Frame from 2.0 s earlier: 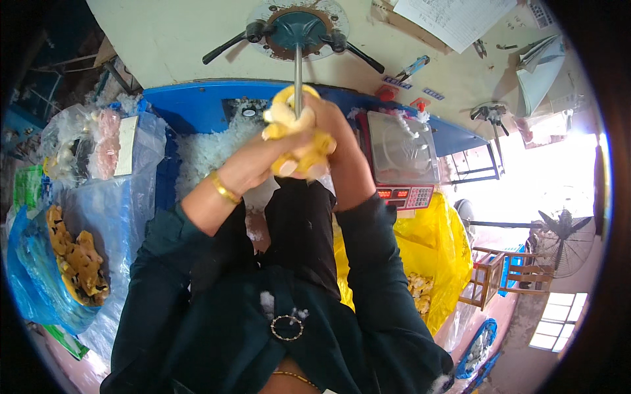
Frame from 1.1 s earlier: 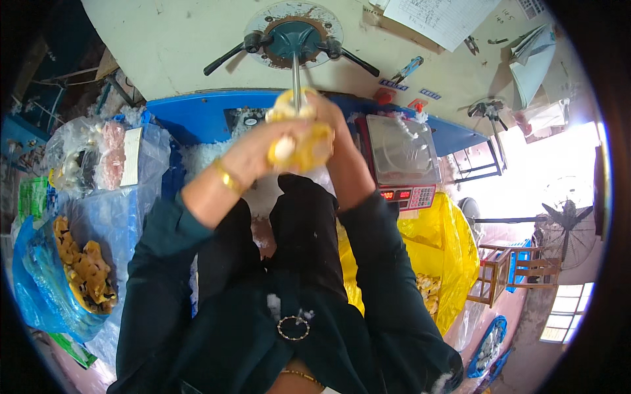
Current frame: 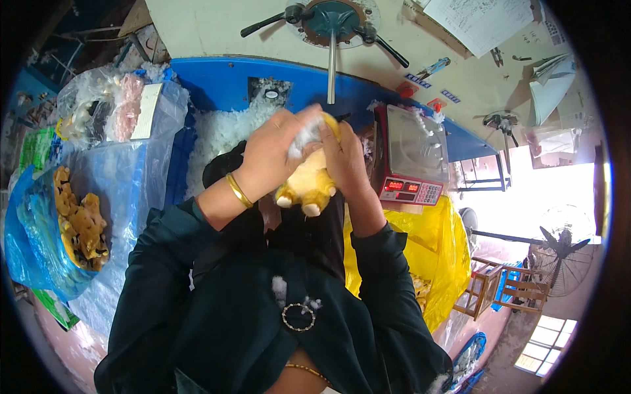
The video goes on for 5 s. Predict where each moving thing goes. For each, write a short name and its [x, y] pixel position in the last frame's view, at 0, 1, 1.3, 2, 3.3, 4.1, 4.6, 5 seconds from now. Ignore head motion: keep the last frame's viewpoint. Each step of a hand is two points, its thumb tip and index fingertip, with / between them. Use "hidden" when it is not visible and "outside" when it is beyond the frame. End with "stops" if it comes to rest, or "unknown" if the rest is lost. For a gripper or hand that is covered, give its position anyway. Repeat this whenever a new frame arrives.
yellow plush toy: hidden [105, 176] [176, 141] [282, 174] [329, 106] [319, 112] [318, 116] [330, 123]
left hand: [305, 146]/[309, 110] [104, 182]/[101, 181] [159, 137]/[163, 132] [275, 157]/[275, 159] [307, 103]/[310, 94] [329, 91]/[317, 98] [334, 74]/[321, 77] [335, 102]/[319, 103]
right hand: [323, 128]/[327, 132] [377, 190]/[377, 184] [264, 163]/[259, 150] [299, 169]/[292, 154] [347, 114]/[354, 111] [319, 119]/[333, 115] [323, 107]/[335, 118] [330, 126]/[339, 123]

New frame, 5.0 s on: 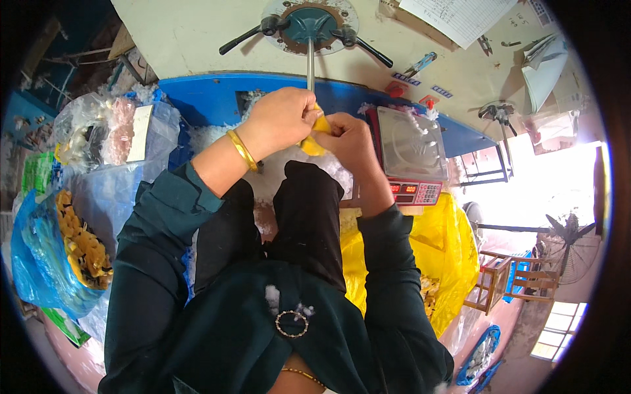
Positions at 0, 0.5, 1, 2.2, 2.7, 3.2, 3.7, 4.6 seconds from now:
yellow plush toy: [315, 133] [309, 118] [303, 117] [303, 107] [304, 87] [305, 81] [305, 82] [303, 92]
left hand: [318, 111]/[302, 114] [318, 106]/[297, 116] [317, 118]/[286, 119] [305, 113]/[295, 130] [297, 114]/[292, 109] [321, 97]/[321, 99] [304, 90]/[306, 92] [295, 95]/[299, 87]
right hand: [316, 136]/[325, 132] [292, 134]/[313, 138] [325, 94]/[316, 100] [314, 83]/[299, 86] [303, 68]/[296, 63] [313, 55]/[309, 58] [312, 60]/[301, 64] [326, 68]/[316, 73]

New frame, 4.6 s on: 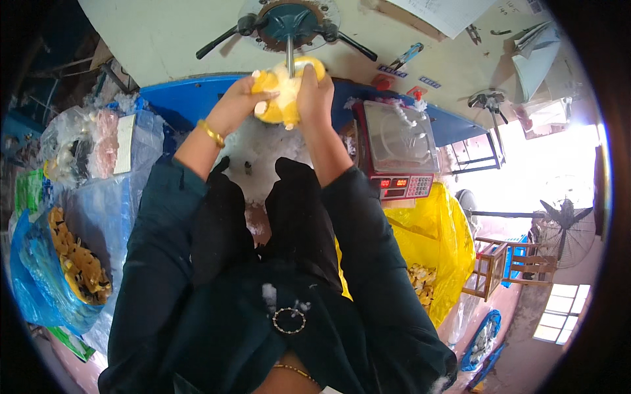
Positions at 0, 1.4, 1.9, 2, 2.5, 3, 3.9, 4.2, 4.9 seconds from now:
yellow plush toy: [286, 94] [283, 116] [284, 128] [283, 137] [386, 203] hidden hidden hidden hidden
yellow plush toy: hidden hidden hidden hidden hidden [83, 257] [191, 174] [249, 220] [299, 117]
left hand: [277, 97]/[281, 89] [290, 103]/[303, 109] [294, 119]/[301, 119] [293, 128]/[300, 124] [193, 183]/[185, 179] [97, 250]/[95, 249] [172, 148]/[185, 141] [235, 179]/[239, 183] [272, 117]/[277, 109]
right hand: [308, 68]/[298, 72] [285, 84]/[279, 81] [295, 88]/[281, 93] [299, 91]/[282, 99] [391, 186]/[397, 185] [396, 211]/[400, 208] [213, 214]/[203, 202] [244, 201]/[242, 187] [319, 124]/[326, 119]

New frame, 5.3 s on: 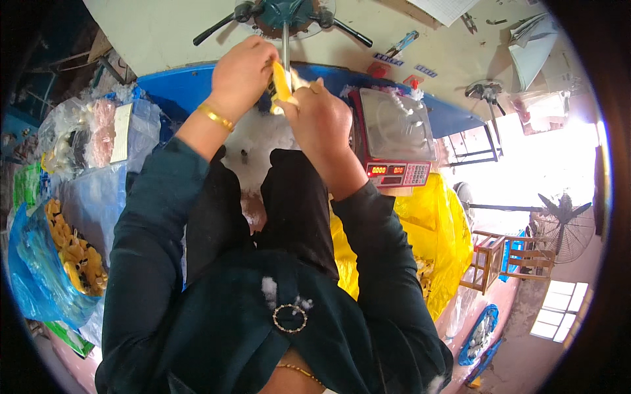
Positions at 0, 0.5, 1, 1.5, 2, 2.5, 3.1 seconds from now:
yellow plush toy: [284, 87] [280, 101] [293, 126] [287, 97] [277, 102] [292, 88] [279, 111]
left hand: [277, 62]/[269, 61] [296, 56]/[281, 61] [298, 92]/[285, 95] [297, 89]/[280, 94] [296, 86]/[274, 99] [298, 112]/[279, 94] [270, 136]/[258, 117]
right hand: [283, 106]/[300, 105] [283, 100]/[292, 113] [288, 116]/[305, 118] [298, 110]/[311, 105] [280, 102]/[293, 109] [309, 45]/[300, 62] [293, 103]/[290, 106]

